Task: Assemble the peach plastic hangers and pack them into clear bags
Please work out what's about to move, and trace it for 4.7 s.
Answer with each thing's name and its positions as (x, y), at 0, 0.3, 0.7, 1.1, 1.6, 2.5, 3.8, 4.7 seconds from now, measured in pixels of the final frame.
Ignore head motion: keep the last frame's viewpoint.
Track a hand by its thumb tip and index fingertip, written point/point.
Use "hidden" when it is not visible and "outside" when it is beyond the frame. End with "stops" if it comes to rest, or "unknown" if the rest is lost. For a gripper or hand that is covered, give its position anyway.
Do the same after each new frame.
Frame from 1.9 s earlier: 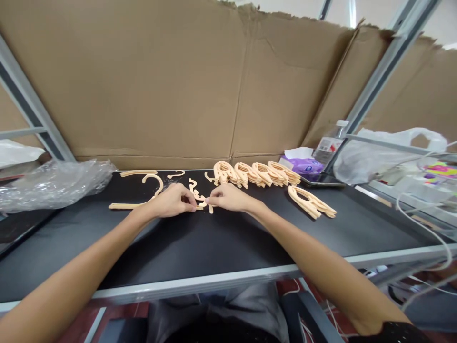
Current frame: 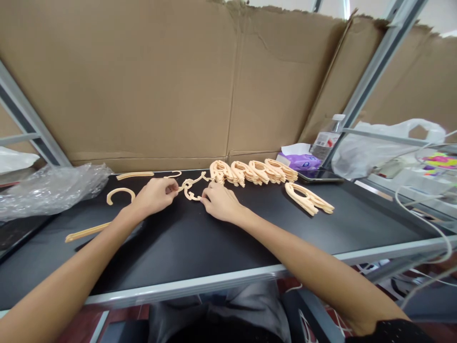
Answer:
peach folding plastic hanger: (130, 210) (132, 208) (131, 208) (128, 209) (128, 209) (128, 209) (150, 198) (151, 198)
peach notched hanger end piece: (196, 181) (197, 183) (195, 180) (189, 181) (190, 181) (189, 182) (198, 200) (200, 201)
peach notched hanger end piece: (197, 198) (200, 194) (199, 189) (197, 189) (197, 192) (194, 198) hidden hidden
left hand: (177, 193)/(177, 194) (178, 193)/(177, 195) (176, 193)/(175, 195) (174, 193)/(175, 192) (173, 193)/(174, 192) (172, 194)/(173, 194) (191, 199)/(191, 202) (195, 200)/(192, 204)
right hand: (202, 198)/(203, 202) (206, 195)/(206, 197) (206, 190)/(205, 193) (204, 190)/(201, 192) (203, 193)/(200, 195) (203, 197)/(199, 199) (202, 194)/(203, 196) (201, 195)/(204, 200)

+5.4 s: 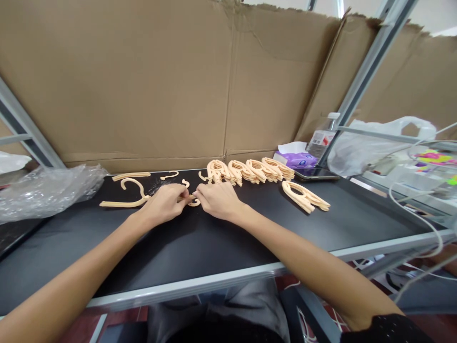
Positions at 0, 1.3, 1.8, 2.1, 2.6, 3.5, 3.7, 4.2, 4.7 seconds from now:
peach folding plastic hanger: (143, 199) (145, 204) (141, 206) (143, 206) (142, 205) (139, 207) (139, 207) (139, 204) (114, 201)
peach notched hanger end piece: (195, 201) (200, 201) (202, 207) (201, 208) (200, 209) (199, 209) (199, 210) (197, 209) (193, 178)
left hand: (188, 197)/(185, 201) (194, 204)/(190, 207) (193, 211)/(190, 211) (193, 214)/(190, 215) (189, 212)/(189, 215) (189, 213)/(188, 214) (189, 213)/(188, 213) (189, 213)/(185, 213) (177, 191)/(171, 192)
right hand: (197, 193)/(201, 195) (200, 200)/(200, 204) (202, 206)/(202, 211) (200, 205)/(200, 211) (201, 208)/(202, 213) (196, 209)/(199, 212) (196, 208)/(199, 212) (196, 209)/(199, 212) (201, 184)/(200, 186)

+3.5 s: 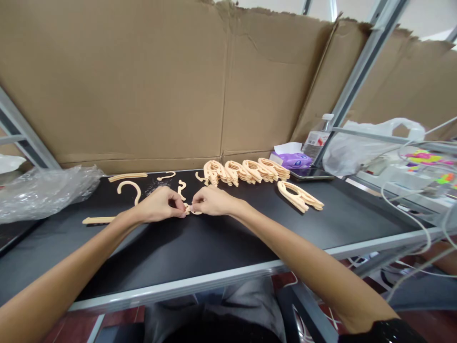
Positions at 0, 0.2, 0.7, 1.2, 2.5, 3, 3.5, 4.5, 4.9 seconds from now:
peach folding plastic hanger: (134, 208) (134, 208) (135, 205) (109, 202) hidden (156, 230) (118, 244) (138, 221) (146, 214)
peach notched hanger end piece: (195, 210) (195, 211) (193, 210) (189, 178) hidden (180, 183) (32, 301) (86, 234) (94, 209)
left hand: (185, 214)/(184, 215) (185, 214)/(184, 214) (185, 213)/(181, 214) (172, 191)/(166, 192) unknown
right hand: (191, 209)/(195, 213) (192, 209)/(195, 213) (192, 210)/(194, 213) (196, 185)/(196, 186) (192, 206)/(193, 209) (191, 205)/(193, 208) (194, 204)/(193, 206) (190, 218)/(195, 215) (189, 214)/(196, 215)

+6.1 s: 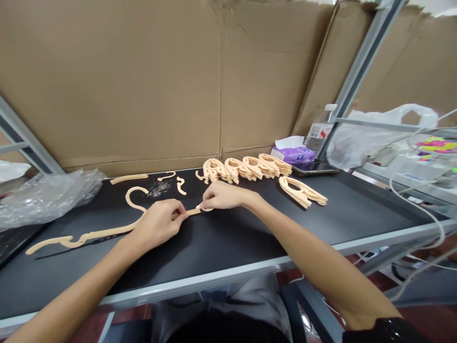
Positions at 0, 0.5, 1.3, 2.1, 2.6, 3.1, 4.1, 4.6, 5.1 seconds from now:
peach folding plastic hanger: (145, 213) (146, 215) (143, 217) (143, 215) (148, 213) (149, 215) (149, 163) (124, 178) (144, 181)
peach notched hanger end piece: (54, 242) (60, 234) (39, 255) (56, 232) (63, 226) (53, 240) (63, 195) (20, 249) (74, 216)
peach notched hanger end piece: (206, 208) (207, 210) (205, 209) (204, 214) (206, 210) (211, 206) (215, 184) (203, 180) (178, 189)
left hand: (185, 214)/(183, 218) (185, 214)/(185, 218) (183, 215)/(183, 221) (184, 215)/(190, 218) (185, 214)/(195, 214) (186, 218)/(190, 221) (174, 198)/(173, 200) (158, 177)/(167, 182) (171, 186)/(178, 184)
right hand: (203, 208)/(211, 211) (204, 210)/(211, 214) (202, 208)/(205, 214) (200, 216)/(208, 215) (181, 189)/(190, 194) (180, 192)/(181, 193) (197, 186)/(204, 193) (192, 189)/(193, 185) (188, 187)/(187, 186)

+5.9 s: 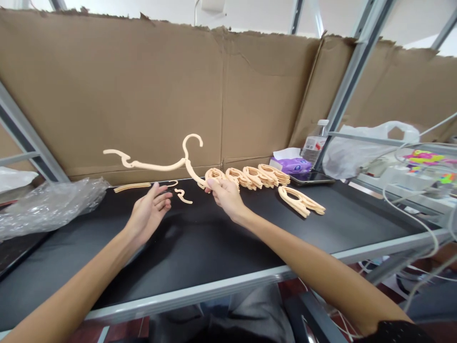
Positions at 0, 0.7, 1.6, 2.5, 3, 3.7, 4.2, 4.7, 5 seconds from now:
peach folding plastic hanger: (167, 183) (178, 178) (174, 216) (187, 243) (195, 245) (301, 190) (299, 197) (296, 195) (301, 197)
peach notched hanger end piece: (121, 193) (142, 173) (150, 181) hidden hidden hidden hidden hidden hidden
left hand: (159, 183)/(167, 187) (156, 188)/(146, 181) (166, 185)/(172, 188) (192, 209)/(191, 205) (181, 200)/(185, 205) (186, 205)/(188, 207) (183, 206)/(184, 208) (163, 207)/(165, 206) (157, 206)/(159, 203)

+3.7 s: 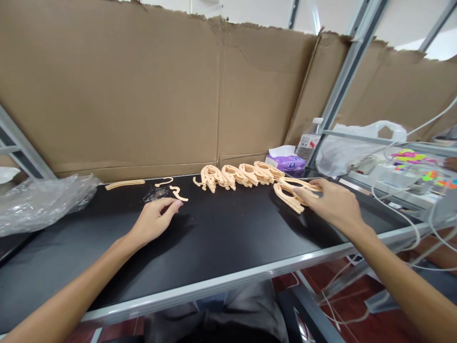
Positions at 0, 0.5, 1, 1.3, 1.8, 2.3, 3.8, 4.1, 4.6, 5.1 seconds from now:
curved peach hanger arm: (125, 182) (125, 182) (125, 182) (125, 182) (129, 181) (144, 201) (157, 219) (156, 218) (182, 208) (192, 199)
curved peach hanger arm: (125, 184) (125, 184) (125, 184) (125, 184) (129, 183) (143, 200) (148, 222) stops
peach plastic hanger hook: (164, 182) (164, 182) (164, 182) (164, 182) (164, 182) (164, 182) (151, 175) (151, 186) (160, 197) (166, 199)
left hand: (182, 202)/(184, 205) (179, 203)/(180, 206) (158, 205)/(159, 204) (152, 204)/(153, 201) (141, 187)/(134, 179) (155, 197)/(152, 202) (160, 191)/(157, 188) (167, 201)/(162, 200) (174, 211)/(170, 214) (181, 210)/(176, 213)
right hand: (297, 190)/(308, 186) (287, 199)/(299, 194) (281, 197)/(292, 181) (209, 215)/(207, 202) (188, 222)/(188, 212) (188, 221)/(189, 212) (188, 221)/(188, 213) (178, 217)/(173, 213) (198, 204)/(195, 208) (199, 186)/(198, 193)

